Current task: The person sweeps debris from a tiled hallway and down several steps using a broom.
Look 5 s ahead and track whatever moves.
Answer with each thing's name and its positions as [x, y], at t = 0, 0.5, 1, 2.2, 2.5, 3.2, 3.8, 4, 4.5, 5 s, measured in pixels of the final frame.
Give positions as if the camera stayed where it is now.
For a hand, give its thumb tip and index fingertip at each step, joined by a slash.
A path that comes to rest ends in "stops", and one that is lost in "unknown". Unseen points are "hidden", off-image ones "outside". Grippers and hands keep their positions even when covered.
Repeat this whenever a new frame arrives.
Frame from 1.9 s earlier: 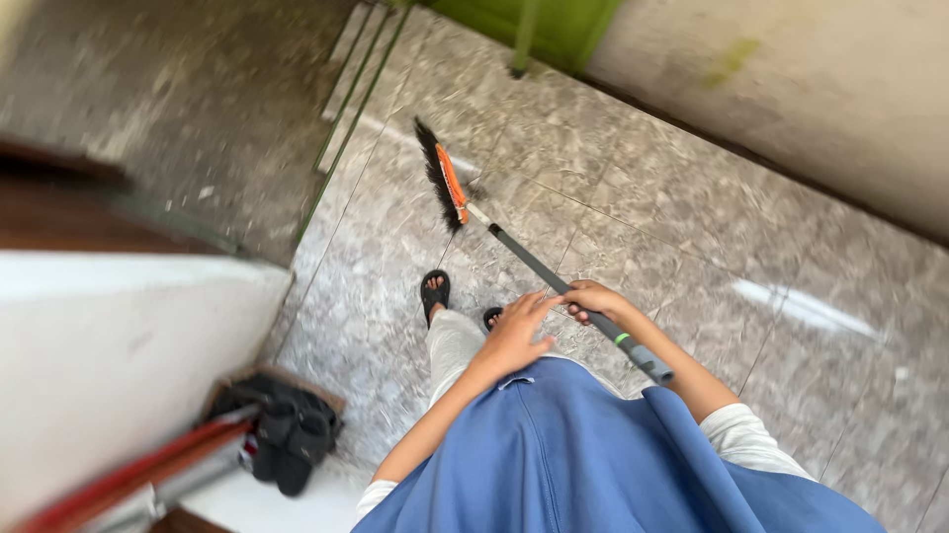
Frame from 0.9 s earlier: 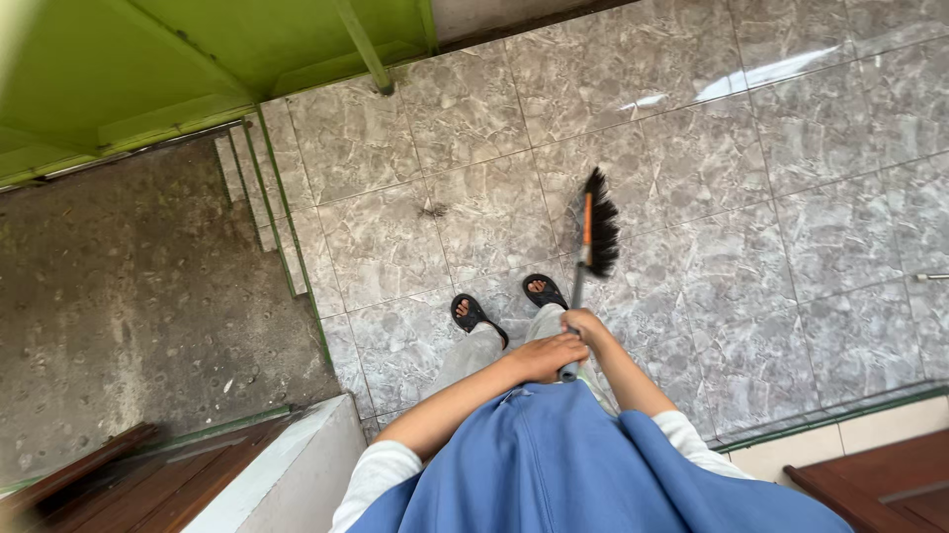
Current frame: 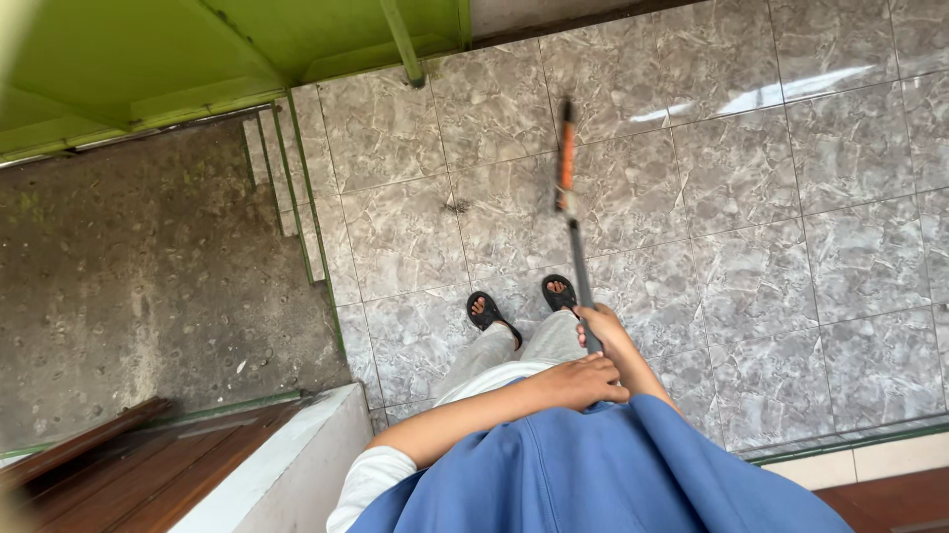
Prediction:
broom with orange head, black bristles and gray handle: [575, 241] [658, 287] [518, 251] [531, 225] [495, 207] [618, 144] [499, 180] [528, 151] [604, 76] [488, 128]
left hand: [604, 398]/[622, 402] [597, 395]/[632, 396] [528, 367]/[538, 357] [515, 322]/[521, 293] [511, 299]/[515, 270] [530, 222]/[527, 192] [541, 206]/[534, 179] [547, 189]/[540, 161] [538, 192]/[531, 166] [527, 180]/[517, 157]
right hand: [576, 309]/[577, 312] [614, 323]/[617, 327] [507, 299]/[506, 299] [527, 278]/[528, 278] [532, 263]/[537, 264] [629, 207]/[635, 214] [561, 222]/[564, 224] [611, 204]/[604, 200] [607, 132]/[608, 139] [541, 168]/[540, 163]

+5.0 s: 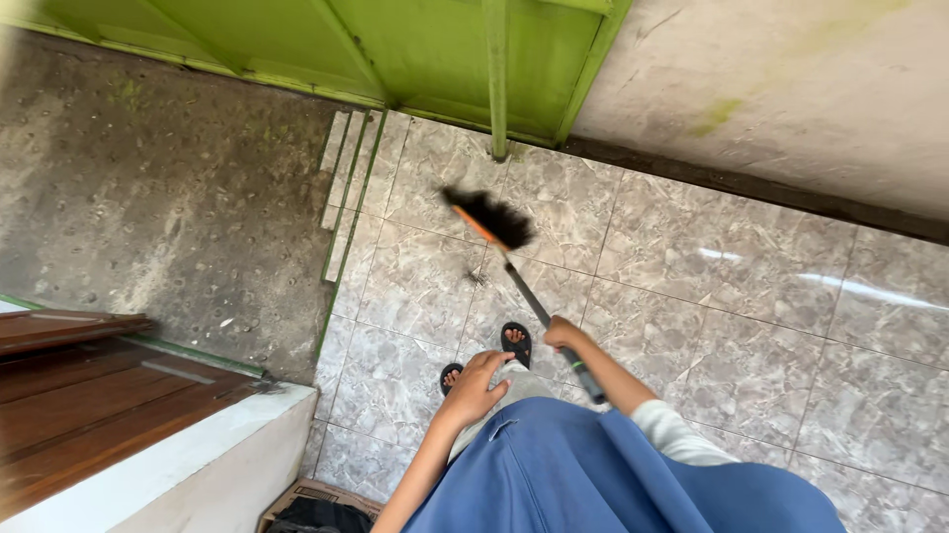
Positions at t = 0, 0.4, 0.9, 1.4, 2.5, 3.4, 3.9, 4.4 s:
broom with orange head, black bristles and gray handle: [516, 277] [596, 281] [483, 294] [495, 289] [394, 273] [404, 349] [359, 278] [439, 360]
left hand: [508, 383]/[511, 354] [520, 384]/[524, 354] [491, 403]/[490, 374] [461, 419]/[461, 389] [295, 404]/[298, 376] [297, 406]/[307, 379] [276, 406]/[284, 376] [286, 402]/[296, 374]
right hand: [543, 338]/[546, 330] [621, 361]/[627, 346] [498, 349]/[505, 357] [551, 374]/[558, 354] [417, 345]/[436, 331] [399, 409]/[401, 418] [389, 354]/[396, 343] [445, 440]/[462, 434]

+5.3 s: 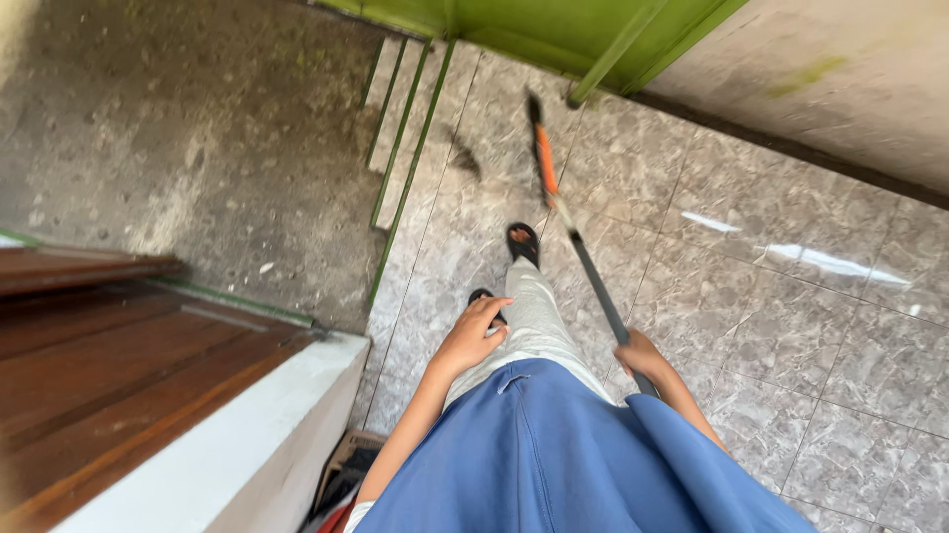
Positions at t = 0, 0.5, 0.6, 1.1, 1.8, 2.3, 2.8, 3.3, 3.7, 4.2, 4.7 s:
broom with orange head, black bristles and gray handle: [580, 249] [612, 230] [597, 200] [568, 86] [512, 79] [556, 51] [467, 91] [548, 95] [556, 170] [435, 142] [531, 180]
left hand: [508, 328]/[513, 300] [529, 264]/[534, 234] [536, 244]/[540, 214] [578, 131]/[579, 104] [535, 125]/[527, 100] [530, 123]/[524, 97] [508, 132]/[495, 108] [514, 156]/[503, 129] [503, 218]/[490, 193] [485, 266]/[469, 244] [474, 261]/[458, 237]
right hand: [614, 348]/[616, 345] [612, 283]/[621, 289] [595, 253]/[602, 255] [616, 165]/[615, 158] [535, 133]/[536, 139] [589, 117]/[593, 117] [510, 130]/[516, 134] [620, 163]/[627, 152] [599, 222]/[606, 224] [494, 184]/[498, 184] [591, 233]/[596, 233]

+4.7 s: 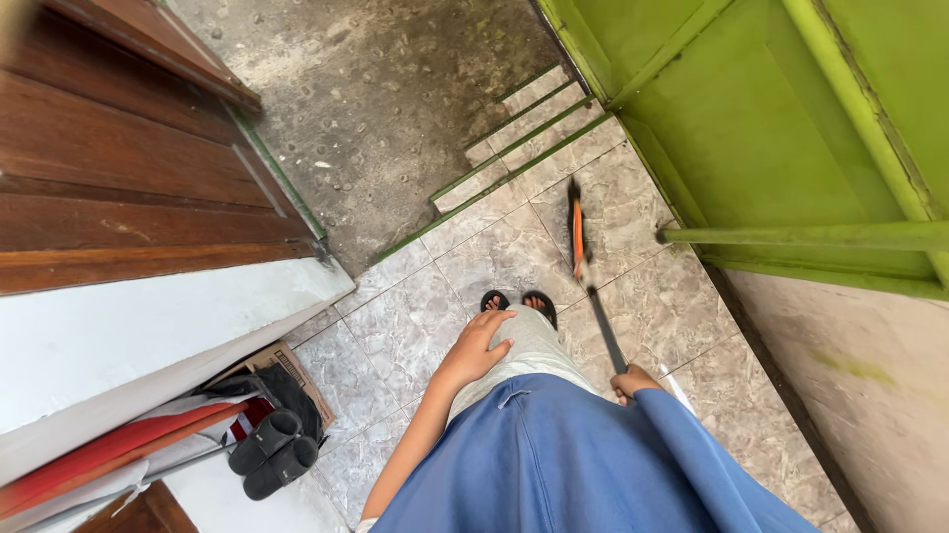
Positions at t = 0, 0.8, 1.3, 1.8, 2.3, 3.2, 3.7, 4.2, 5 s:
broom with orange head, black bristles and gray handle: [595, 298] [504, 173] [477, 274] [453, 356] [508, 238] [566, 205] [546, 288] [594, 225] [492, 391]
left hand: [511, 344]/[513, 313] [484, 357]/[482, 325] [492, 358]/[488, 325] [515, 370]/[505, 336] [554, 355]/[536, 327] [580, 335]/[562, 305] [585, 365]/[564, 336] [592, 401]/[571, 372] [568, 447]/[542, 425]
right hand: [608, 379]/[612, 381] [535, 262]/[538, 254] [542, 331]/[543, 325] [520, 370]/[525, 370] [564, 276]/[567, 273] [613, 245]/[620, 251] [621, 306]/[622, 301] [642, 283]/[644, 282] [543, 386]/[545, 383]

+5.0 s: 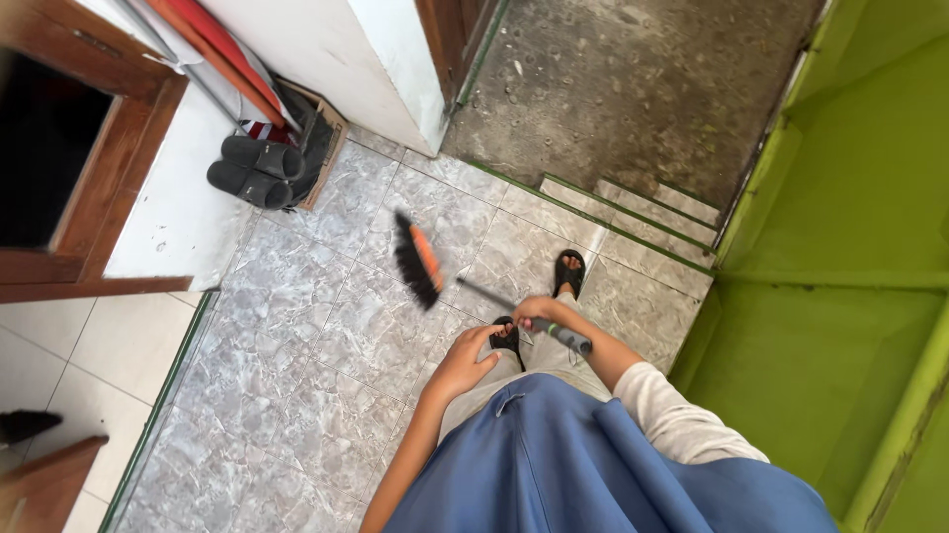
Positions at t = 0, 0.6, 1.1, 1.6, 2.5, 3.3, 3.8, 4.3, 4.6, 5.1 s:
broom with orange head, black bristles and gray handle: [474, 289] [550, 182] [657, 179] [666, 164] [679, 167] [766, 197] [821, 216] [802, 229] [792, 205] [825, 220]
left hand: [500, 358]/[501, 328] [571, 284]/[569, 258] [626, 240]/[624, 215] [670, 221]/[673, 199] [698, 205]/[703, 185] [735, 193]/[742, 177] [732, 197]/[738, 182] [748, 190]/[758, 174] [742, 189]/[752, 175] [734, 153]/[745, 141]
right hand: [507, 327]/[511, 327] [580, 240]/[584, 235] [656, 224]/[671, 224] [677, 227]/[682, 226] [691, 231]/[695, 232] [765, 261]/[768, 260] [789, 266]/[791, 272] [776, 272]/[772, 278] [776, 263]/[781, 264] [790, 258]/[791, 264]

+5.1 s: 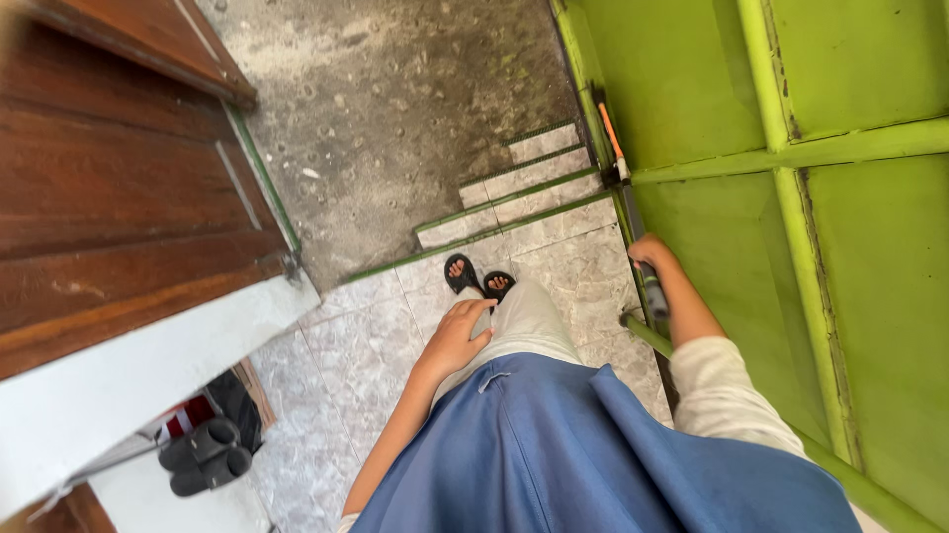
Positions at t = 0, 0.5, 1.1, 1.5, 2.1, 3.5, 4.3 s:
broom with orange head, black bristles and gray handle: [629, 200] [620, 208] [531, 191] [543, 195] [517, 195] [637, 164] [595, 166]
left hand: [491, 332]/[494, 301] [552, 282]/[554, 250] [582, 268]/[579, 239] [560, 292]/[553, 265] [586, 277]/[579, 250] [598, 278]/[592, 252] [605, 264]/[602, 238]
right hand: [628, 254]/[632, 261] [636, 257]/[643, 263] [567, 233]/[573, 234] [567, 230]/[573, 232] [555, 235]/[561, 235] [654, 215]/[655, 221] [618, 217]/[620, 211]

